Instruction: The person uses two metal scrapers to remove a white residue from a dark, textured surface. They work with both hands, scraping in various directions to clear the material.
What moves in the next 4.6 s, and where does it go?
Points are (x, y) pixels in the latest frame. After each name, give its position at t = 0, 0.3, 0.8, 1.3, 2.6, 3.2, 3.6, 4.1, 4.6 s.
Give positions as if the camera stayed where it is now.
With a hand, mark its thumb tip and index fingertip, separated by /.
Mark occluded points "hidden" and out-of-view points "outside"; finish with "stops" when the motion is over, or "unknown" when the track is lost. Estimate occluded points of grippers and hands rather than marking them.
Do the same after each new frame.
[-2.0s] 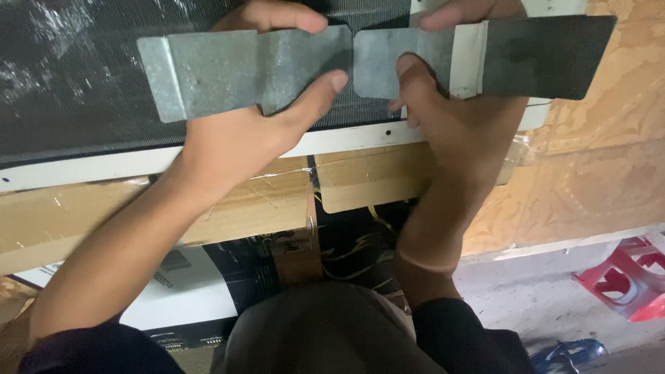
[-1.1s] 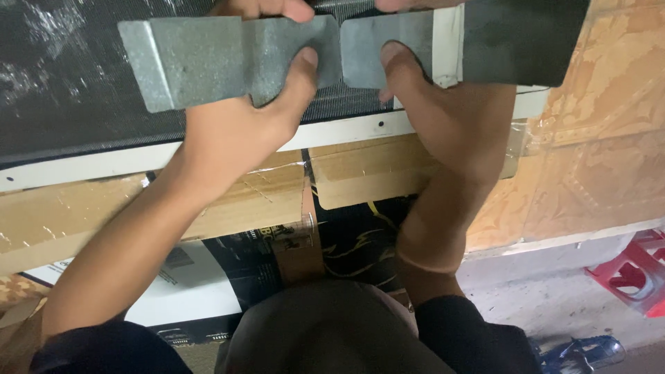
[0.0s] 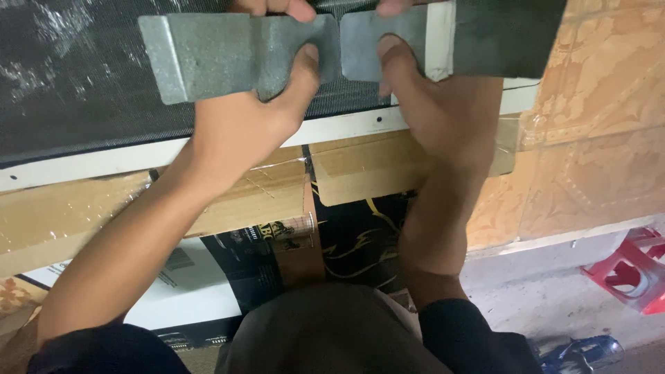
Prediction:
light gray metal scraper: (242, 54) (248, 55) (251, 55) (257, 55) (262, 42) (267, 50) (270, 50) (277, 60) (283, 69)
dark metal scraper with white band: (447, 39) (425, 45) (450, 33) (455, 37) (447, 21) (442, 31) (443, 49) (443, 59) (445, 62)
left hand: (309, 46)/(306, 15) (312, 48)/(310, 13) (314, 52)/(308, 18) (317, 49)/(312, 18) (321, 41)/(312, 8) (325, 49)/(317, 19) (326, 49)/(322, 19) (329, 57)/(325, 29) (333, 70)/(329, 48)
right hand: (389, 43)/(398, 8) (381, 40)/(382, 11) (388, 33)/(407, 6) (391, 28)/(415, 15) (392, 14)/outside (394, 33)/outside (391, 51)/(398, 31) (393, 59)/(400, 40) (399, 65)/(401, 46)

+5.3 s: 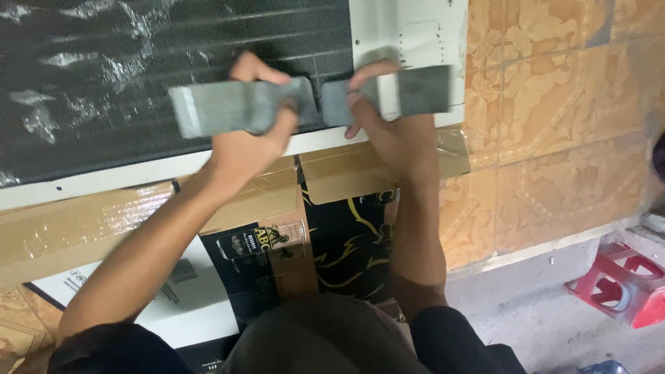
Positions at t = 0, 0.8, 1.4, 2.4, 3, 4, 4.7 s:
light gray metal scraper: (243, 106) (260, 88) (261, 85) (260, 86) (260, 88) (258, 86) (256, 78)
dark metal scraper with white band: (388, 96) (385, 76) (388, 62) (383, 67) (386, 66) (384, 60) (383, 60)
left hand: (287, 105)/(280, 84) (297, 89)/(294, 69) (298, 85)/(293, 68) (297, 86)/(291, 66) (295, 86)/(291, 69) (295, 83)/(291, 66) (293, 81)/(290, 60)
right hand: (353, 103)/(355, 85) (349, 80)/(352, 63) (352, 69)/(355, 49) (345, 71)/(351, 52) (347, 70)/(357, 50) (348, 63)/(359, 41) (348, 62)/(355, 46)

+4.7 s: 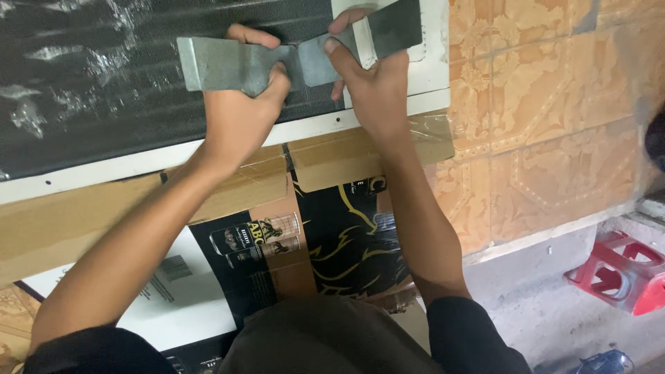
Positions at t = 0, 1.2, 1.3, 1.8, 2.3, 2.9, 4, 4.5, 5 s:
light gray metal scraper: (238, 65) (237, 72) (238, 75) (243, 83) (246, 90) (220, 80) (202, 67) (209, 66) (211, 74)
dark metal scraper with white band: (363, 43) (358, 45) (360, 47) (361, 74) (363, 81) (383, 70) (347, 76) (322, 66) (375, 69)
left hand: (276, 68)/(271, 46) (273, 76)/(273, 56) (273, 78)/(273, 60) (274, 84)/(272, 70) (277, 89)/(272, 72) (261, 76)/(251, 55) (249, 60)/(230, 35) (256, 57)/(238, 34) (253, 65)/(239, 41)
right hand: (329, 47)/(335, 30) (327, 56)/(328, 37) (326, 61)/(326, 42) (329, 86)/(331, 61) (330, 91)/(330, 73) (347, 72)/(346, 50) (325, 80)/(308, 61) (302, 69)/(290, 66) (339, 67)/(333, 53)

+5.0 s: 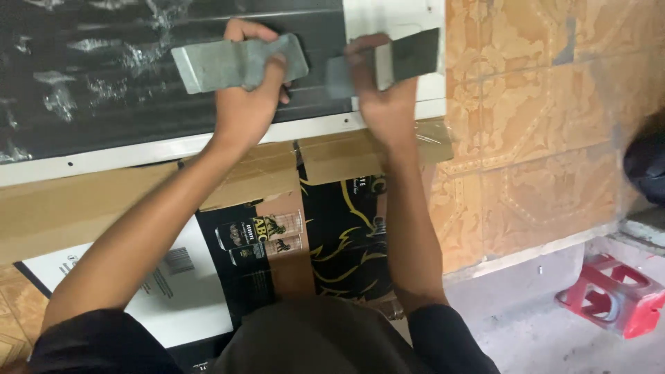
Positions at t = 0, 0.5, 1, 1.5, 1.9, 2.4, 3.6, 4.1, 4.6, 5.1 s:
light gray metal scraper: (240, 63) (253, 22) (223, 1) outside outside outside outside stops
dark metal scraper with white band: (384, 64) (412, 53) (395, 76) (387, 73) (376, 93) (374, 98) (372, 95) stops
left hand: (277, 59)/(269, 36) (293, 41)/(295, 13) (275, 21)/outside (259, 3)/outside outside outside (256, 2)/outside (254, 1)/outside (259, 5)/outside (258, 5)/outside
right hand: (354, 63)/(350, 49) (355, 60)/(387, 1) (354, 87)/(375, 37) (342, 79)/(384, 30) (337, 93)/(355, 73) (335, 101)/(343, 83) (334, 102)/(340, 84) (332, 100)/(338, 82) (337, 103)/(339, 87) (335, 97)/(338, 83)

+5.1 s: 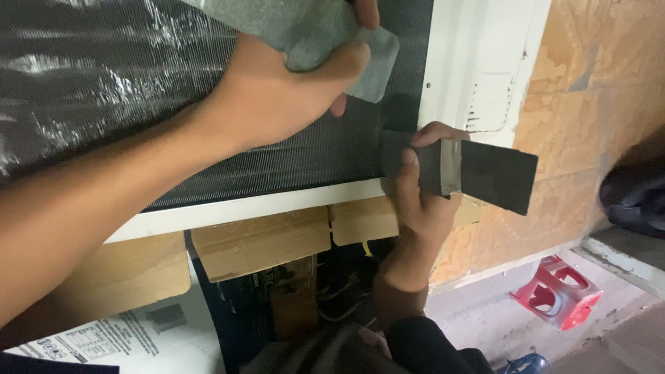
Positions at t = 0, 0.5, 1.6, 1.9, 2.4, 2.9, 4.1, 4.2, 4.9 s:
light gray metal scraper: (291, 21) (295, 17) (319, 178) (324, 189) (318, 185) (324, 172) (328, 168) stops
dark metal scraper with white band: (454, 167) (454, 169) (497, 137) (488, 129) (480, 126) (479, 123) (472, 134) (471, 134) (470, 141)
left hand: (360, 52)/(371, 23) (359, 52)/(369, 27) (373, 172)/(374, 132) (377, 181)/(362, 145) (373, 180)/(364, 140) (382, 170)/(375, 131) stops
right hand: (408, 154)/(416, 140) (407, 156)/(415, 143) (459, 136)/(484, 106) (445, 135)/(490, 103) (435, 130)/(477, 103) (436, 132)/(481, 102) (428, 139)/(472, 108) (427, 140)/(475, 107) (432, 153)/(470, 115)

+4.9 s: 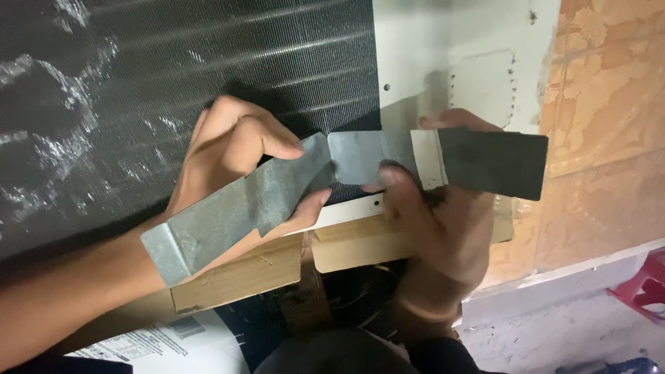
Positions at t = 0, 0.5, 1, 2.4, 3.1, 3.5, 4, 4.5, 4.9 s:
dark metal scraper with white band: (433, 159) (435, 169) (437, 154) (433, 154) (433, 138) (433, 147) (430, 163) (429, 175) (459, 171)
right hand: (391, 173)/(428, 126) (395, 185)/(427, 140) (399, 175)/(427, 123) (391, 175)/(426, 124) (385, 149)/(431, 108) (389, 160)/(425, 114) (387, 174)/(421, 129) (389, 189)/(420, 143) (413, 172)/(448, 135)

